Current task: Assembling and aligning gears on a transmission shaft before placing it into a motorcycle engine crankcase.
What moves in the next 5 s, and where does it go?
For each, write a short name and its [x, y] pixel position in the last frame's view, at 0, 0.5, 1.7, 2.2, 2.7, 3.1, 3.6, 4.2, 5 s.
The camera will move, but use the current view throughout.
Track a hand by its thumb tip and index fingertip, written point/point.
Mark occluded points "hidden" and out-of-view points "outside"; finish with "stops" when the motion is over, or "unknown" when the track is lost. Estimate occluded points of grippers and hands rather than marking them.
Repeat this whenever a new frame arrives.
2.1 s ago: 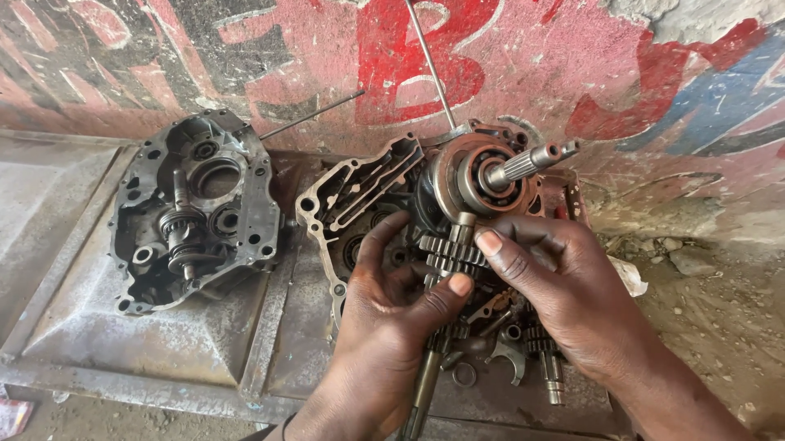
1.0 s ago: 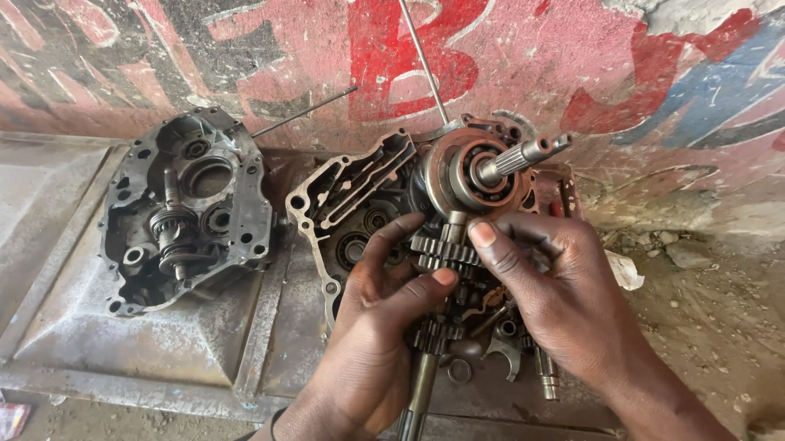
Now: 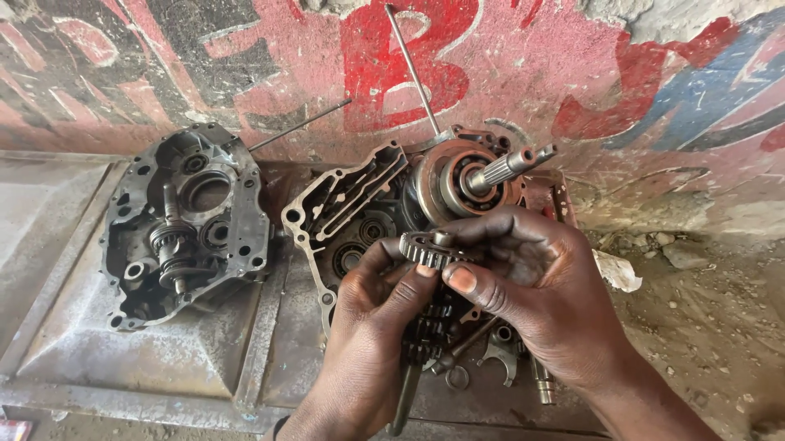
transmission shaft with gears: [422, 328] [428, 339] [382, 302] [398, 316] [406, 324] [409, 334] [410, 332] [410, 333] [429, 347]
medium steel gear: [433, 252] [486, 216] [515, 221] [566, 213] [562, 226] [539, 239] [534, 234] [534, 234] hidden
thick dark steel gear: hidden hidden hidden [559, 278] [559, 278] [559, 278] [556, 273] [553, 271] [494, 258]
left hand: [431, 265]/[429, 258] [425, 261]/[465, 268] [352, 230]/[403, 231] [373, 254]/[425, 254] [389, 275]/[424, 254] [393, 286]/[430, 257] [397, 284]/[431, 258] [395, 286]/[429, 259] [421, 310]/[449, 274]
right hand: [453, 276]/[453, 238] [520, 203]/[476, 211] [504, 221]/[492, 203] [562, 204]/[557, 210] [566, 232]/[560, 196] [559, 245]/[550, 207] [559, 280]/[554, 260] [557, 272]/[557, 274] [499, 269]/[489, 234]

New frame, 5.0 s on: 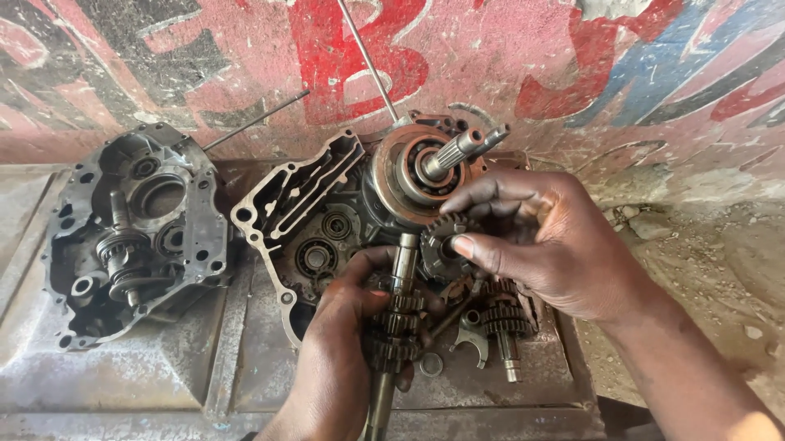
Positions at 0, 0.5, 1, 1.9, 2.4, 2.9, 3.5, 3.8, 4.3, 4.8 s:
transmission shaft with gears: [394, 338] [405, 340] [402, 341] [391, 330] [393, 322] [411, 335] [408, 337] [407, 338] [408, 344] [414, 346]
thick dark steel gear: [449, 243] [432, 228] [419, 234] [383, 244] [396, 259] [425, 290] [425, 293] stops
left hand: [382, 302]/[412, 262] [410, 309]/[403, 246] [392, 309]/[414, 250] [377, 300]/[390, 208] [382, 304]/[405, 230] [407, 317]/[413, 252] [402, 304]/[431, 271] [401, 300]/[420, 273] [412, 316]/[413, 278] [418, 315]/[417, 270]
right hand: [455, 254]/[445, 219] [432, 237]/[434, 205] [431, 247]/[409, 213] [390, 263]/[393, 248] [421, 247]/[407, 229] [432, 283]/[408, 262] [434, 286]/[411, 266] [435, 292]/[413, 275] [440, 285]/[409, 271] [444, 287]/[422, 267]

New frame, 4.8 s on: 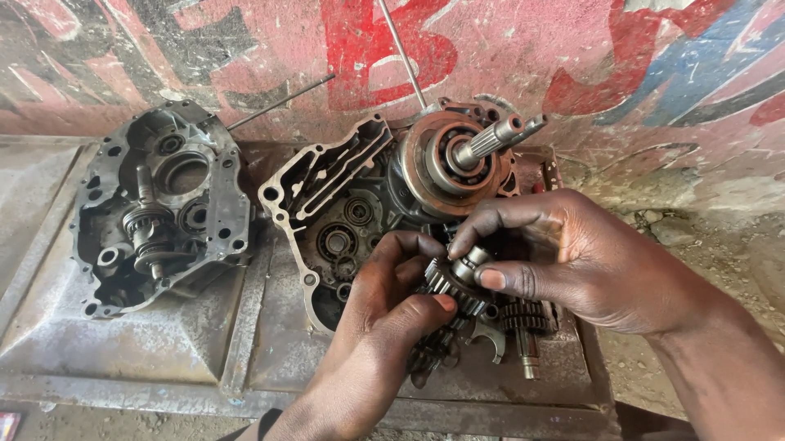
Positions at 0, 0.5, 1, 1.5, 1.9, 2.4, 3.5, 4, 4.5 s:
transmission shaft with gears: [438, 336] [441, 330] [435, 325] [430, 304] [436, 291] [438, 296] [398, 327] [398, 319] [420, 319]
thick dark steel gear: [456, 287] [458, 286] [452, 284] [442, 264] [445, 258] [448, 263] [411, 258] [403, 243] [414, 240]
left hand: [444, 305]/[444, 260] [443, 296]/[448, 260] [431, 286]/[444, 257] [420, 302]/[419, 227] [445, 291]/[409, 202] [434, 298]/[437, 246] [383, 248]/[398, 254] [377, 236]/[399, 240] [425, 301]/[414, 247]
right hand: [473, 278]/[449, 257] [470, 279]/[448, 260] [457, 277]/[437, 261] [452, 253]/[425, 244] [455, 263]/[434, 241] [464, 245]/[446, 220] [424, 275]/[417, 246] [418, 273]/[408, 232] [431, 265]/[417, 229]

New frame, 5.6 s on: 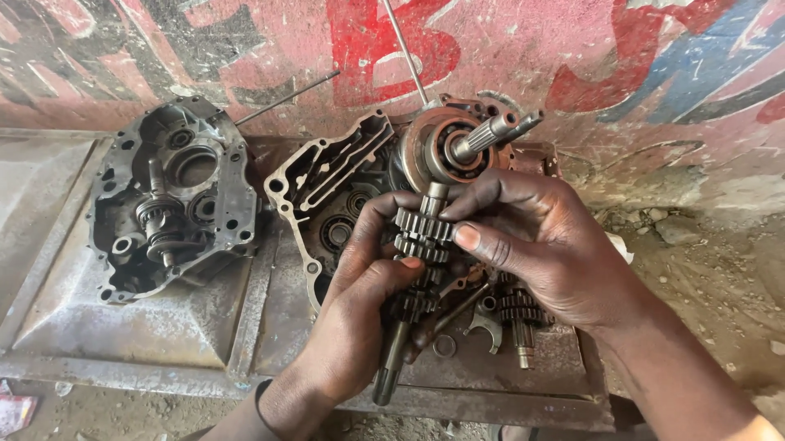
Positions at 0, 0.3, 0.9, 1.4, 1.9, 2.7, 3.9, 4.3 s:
transmission shaft with gears: [413, 294] [420, 292] [413, 296] [357, 251] [426, 300] [386, 272] [318, 241] [321, 248]
thick dark steel gear: [424, 225] [429, 224] [417, 222] [340, 176] [435, 239] [383, 200] [312, 174] [320, 181]
left hand: [417, 263]/[420, 212] [432, 259]/[425, 207] [422, 253]/[413, 210] [297, 180]/[379, 164] [417, 252]/[425, 225] [344, 208]/[408, 200] [294, 174]/[308, 165] [315, 186]/[310, 173]
right hand: [457, 237]/[450, 219] [463, 233]/[452, 216] [445, 227]/[435, 217] [471, 210]/[463, 192] [517, 177]/[506, 161] [499, 182]/[486, 176] [420, 265]/[408, 237] [377, 267]/[351, 259]

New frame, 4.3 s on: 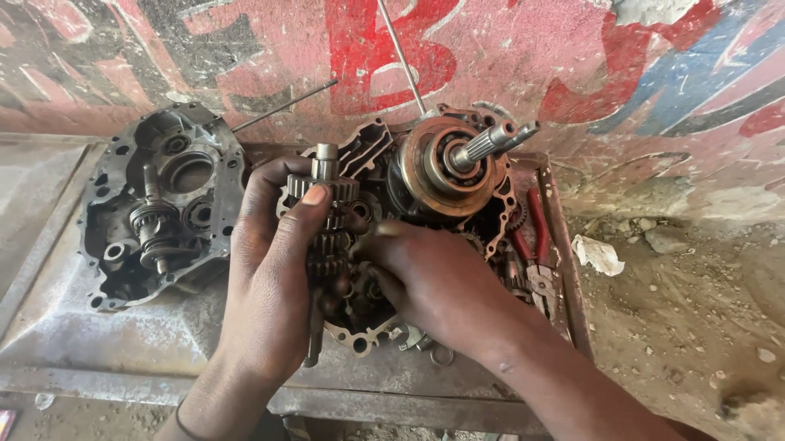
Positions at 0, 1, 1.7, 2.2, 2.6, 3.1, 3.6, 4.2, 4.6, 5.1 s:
transmission shaft with gears: [323, 255] [315, 255] [323, 255] [329, 260] [335, 262] [369, 248] [385, 269] [302, 244] [306, 250] [305, 253]
thick dark steel gear: [323, 187] [311, 188] [322, 189] [328, 193] [338, 199] [385, 227] [406, 245] [291, 181] stops
small pinion gear: hidden [390, 227] [471, 208] [454, 227] [444, 238] [448, 212] [443, 219] hidden hidden hidden
large flat dark gear: [399, 271] [399, 271] [399, 271] [399, 271] [399, 271] [399, 271] [399, 271] [399, 271] [398, 256] [397, 235]
left hand: [317, 192]/[312, 180] [305, 189]/[301, 179] [317, 189]/[313, 181] [324, 194]/[322, 184] [336, 201]/[334, 185] [405, 245]/[395, 207] [432, 277]/[419, 223] [281, 188]/[284, 173] [287, 191]/[285, 175] [288, 192]/[283, 177]
right hand: [377, 274]/[351, 266] [401, 259]/[394, 237] [480, 205]/[467, 184] [409, 242]/[404, 247] [463, 258]/[421, 205] [455, 248]/[432, 180] [445, 251]/[449, 167] [436, 223]/[430, 235] [396, 264]/[383, 264] [429, 274]/[382, 253]

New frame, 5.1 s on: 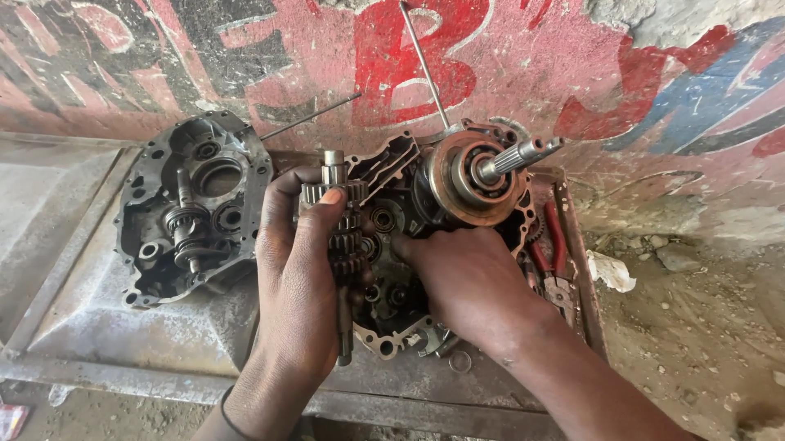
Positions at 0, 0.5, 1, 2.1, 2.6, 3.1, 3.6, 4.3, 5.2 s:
small pinion gear: hidden [499, 226] [562, 226] hidden hidden hidden hidden hidden hidden
large flat dark gear: [428, 239] [430, 216] [479, 207] [395, 248] [390, 247] stops
right hand: [451, 282]/[406, 260] [439, 238]/[445, 207] [493, 218]/[508, 199] [414, 258]/[420, 232] [400, 250]/[380, 258] [431, 297]/[420, 296] [409, 302]/[418, 307] [402, 295]/[416, 304] [396, 280]/[407, 305]

